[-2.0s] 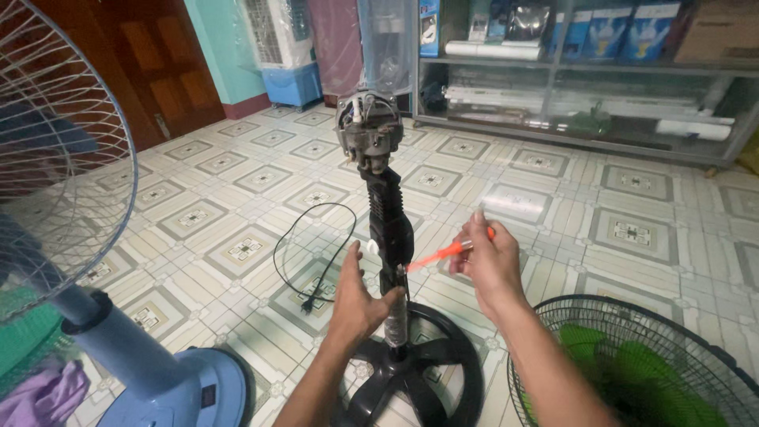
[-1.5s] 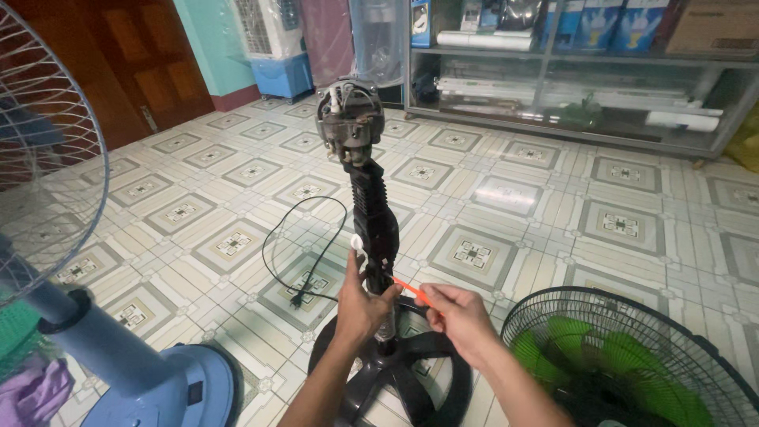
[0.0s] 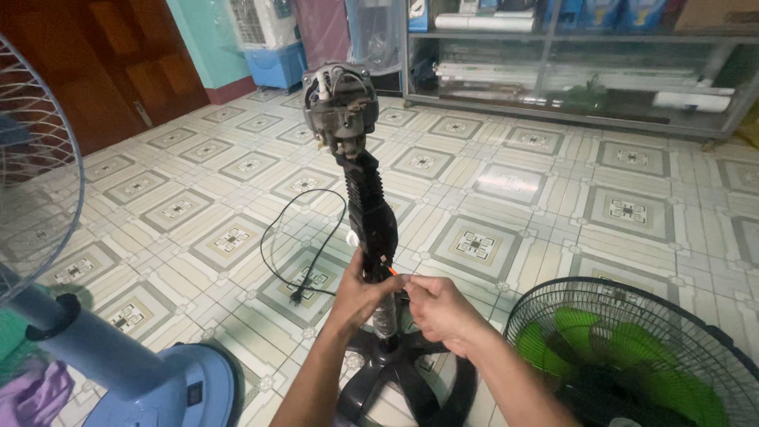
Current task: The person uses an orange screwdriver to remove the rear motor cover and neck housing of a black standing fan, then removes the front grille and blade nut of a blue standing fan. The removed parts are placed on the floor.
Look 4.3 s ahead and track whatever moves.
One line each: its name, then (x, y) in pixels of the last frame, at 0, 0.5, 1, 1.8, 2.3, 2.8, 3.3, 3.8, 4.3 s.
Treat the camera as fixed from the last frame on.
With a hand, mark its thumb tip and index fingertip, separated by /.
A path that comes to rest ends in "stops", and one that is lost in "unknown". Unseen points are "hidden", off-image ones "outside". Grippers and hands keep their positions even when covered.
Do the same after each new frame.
orange screwdriver: (398, 276) (396, 277) (418, 291) (410, 290) (402, 281) (412, 294) (412, 287) (418, 296) (415, 295)
left hand: (404, 281)/(383, 253) (392, 280)/(382, 251) (391, 266)/(359, 261) (392, 269)/(404, 278) (397, 270)/(403, 279) (397, 270)/(404, 279) stops
right hand: (409, 290)/(396, 292) (415, 304)/(405, 273) (412, 285)/(404, 286) (403, 297)/(413, 270) (417, 304)/(408, 283) (413, 298)/(416, 294) (415, 292)/(416, 290) (417, 294)/(420, 288) (418, 305)/(421, 298)

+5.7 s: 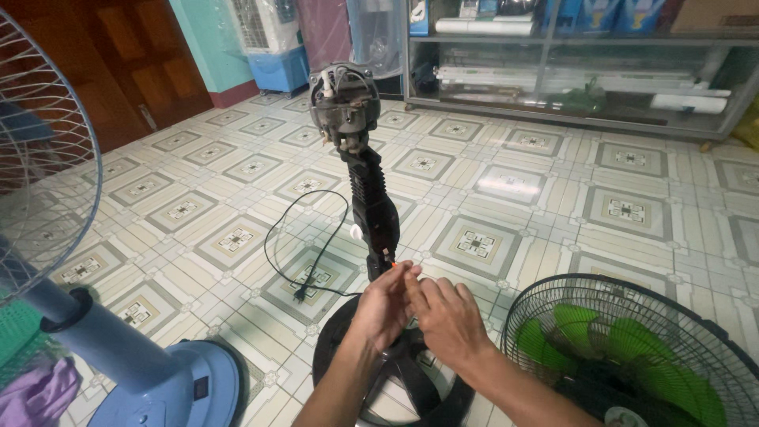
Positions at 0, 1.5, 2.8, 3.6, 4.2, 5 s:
orange screwdriver: (402, 269) (405, 278) (411, 288) (406, 281) (417, 290) (396, 274)
left hand: (397, 267)/(410, 267) (386, 261)/(393, 267) (380, 270)/(388, 271) (389, 266)/(395, 267) (396, 265)/(396, 266) (405, 280)/(419, 273)
right hand: (429, 309)/(413, 276) (417, 299)/(413, 278) (414, 298)/(413, 279) (416, 294)/(417, 272) (415, 290)/(410, 288) (414, 298)/(404, 277)

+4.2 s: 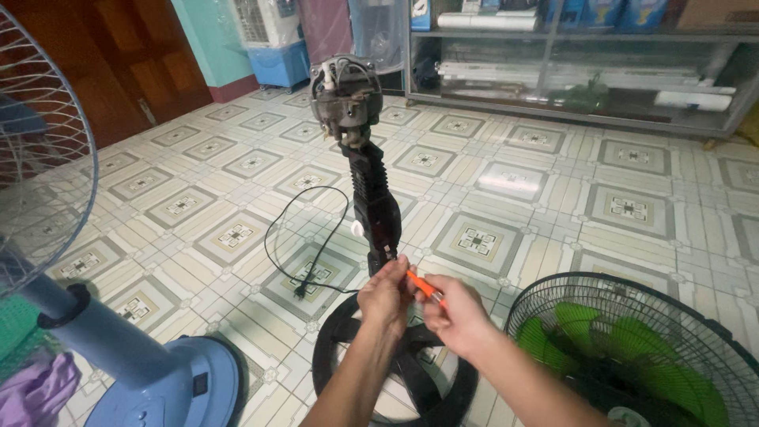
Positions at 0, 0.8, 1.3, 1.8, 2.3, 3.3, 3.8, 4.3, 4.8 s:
orange screwdriver: (421, 285) (400, 267) (404, 269) (412, 286) (409, 276) (402, 272) (403, 272) (404, 272) (406, 279)
left hand: (400, 259)/(400, 260) (408, 274)/(423, 267) (379, 257)/(396, 255) (384, 254)/(399, 256) stops
right hand: (419, 285)/(414, 282) (419, 292)/(409, 271) (418, 298)/(409, 282) (409, 289)/(400, 286) (411, 292)/(405, 275) (415, 282)/(403, 270) (420, 299)/(413, 271) (412, 285)/(402, 283) (414, 283)/(410, 275)

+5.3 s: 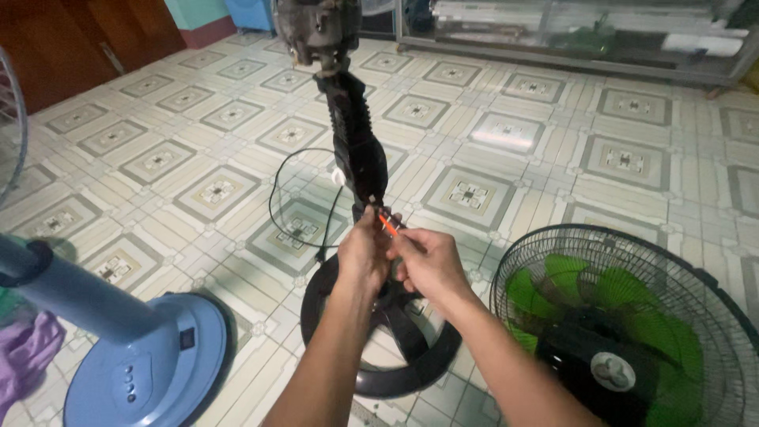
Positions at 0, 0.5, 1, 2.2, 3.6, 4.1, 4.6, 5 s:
orange screwdriver: (390, 229) (385, 245) (408, 126) (380, 118) (382, 107) stops
fan motor with black neck housing: (347, 102) (347, 102) (347, 102) (355, 102) (356, 89) stops
left hand: (366, 206)/(382, 210) (354, 221)/(368, 223) (394, 198)/(340, 173) (388, 216)/(379, 199) (386, 210)/(378, 195) (388, 208)/(365, 186) (382, 215)/(358, 207) (372, 233)/(369, 232)
right hand: (399, 241)/(390, 239) (393, 254)/(396, 253) (354, 141)/(394, 133) (342, 135)/(360, 144) (345, 124)/(359, 134) stops

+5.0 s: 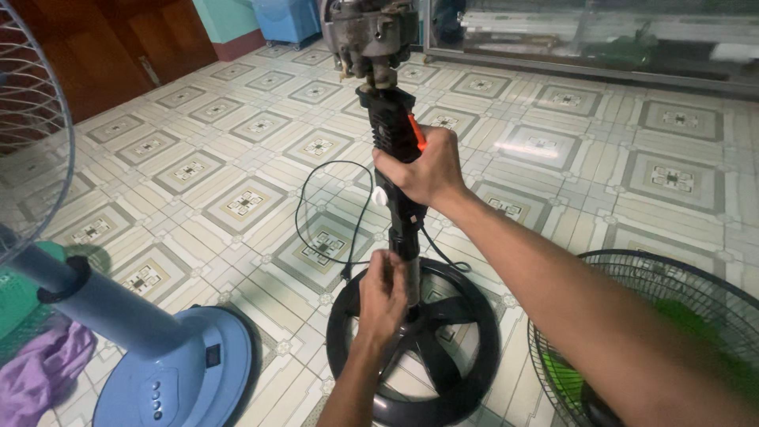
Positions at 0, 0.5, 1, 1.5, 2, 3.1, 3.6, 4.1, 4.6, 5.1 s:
orange screwdriver: (417, 132) (410, 145) (430, 330) (452, 384) (474, 256) (409, 164) (424, 123) (484, 139) (518, 227) (488, 277)
fan motor with black neck housing: (390, 114) (384, 119) (385, 129) (385, 129) (385, 129) (382, 106) (394, 65) (459, 101) (502, 193) (480, 239)
left hand: (399, 265)/(396, 263) (387, 295)/(393, 304) (417, 414)/(417, 414) outside (430, 365)/(409, 349) (404, 226)/(386, 203) (405, 223)/(396, 216) (432, 235)/(396, 205) (472, 238)/(483, 263) (463, 270)/(466, 289)
right hand: (378, 155)/(393, 162) (365, 163)/(391, 166) (411, 316)/(405, 305) (432, 387)/(432, 385) (428, 250)/(447, 238) (371, 159)/(386, 159) (383, 126)/(407, 135) (442, 143)/(440, 155) (494, 207)/(482, 216) (479, 248)/(453, 263)

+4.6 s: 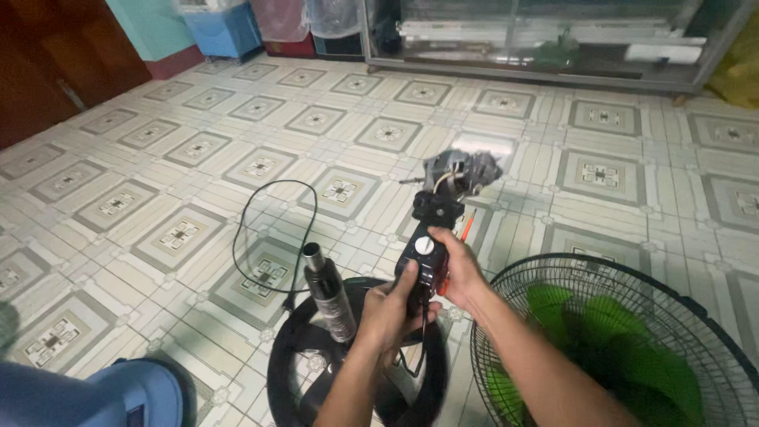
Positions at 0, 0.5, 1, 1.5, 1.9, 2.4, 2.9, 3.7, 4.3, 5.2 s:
orange screwdriver: (458, 247) (438, 296) (431, 317) (431, 319) (429, 319) (403, 286) (379, 242) (224, 352) outside (0, 367)
fan motor with black neck housing: (439, 213) (427, 258) (420, 284) (419, 286) (421, 294) (420, 290) (413, 301) stops
left hand: (410, 264)/(425, 287) (411, 293)/(417, 311) (397, 312)/(400, 324) (393, 316)/(381, 320) (406, 332)/(383, 327) (379, 332)/(360, 336) (274, 311)/(235, 299) (156, 385)/(80, 372) outside outside
right hand: (433, 228)/(422, 238) (428, 267)/(403, 284) (419, 304)/(411, 300) (417, 302)/(409, 313) (414, 312)/(412, 323) (398, 287)/(415, 274) (366, 230)/(384, 200) (211, 344)/(220, 299) outside outside

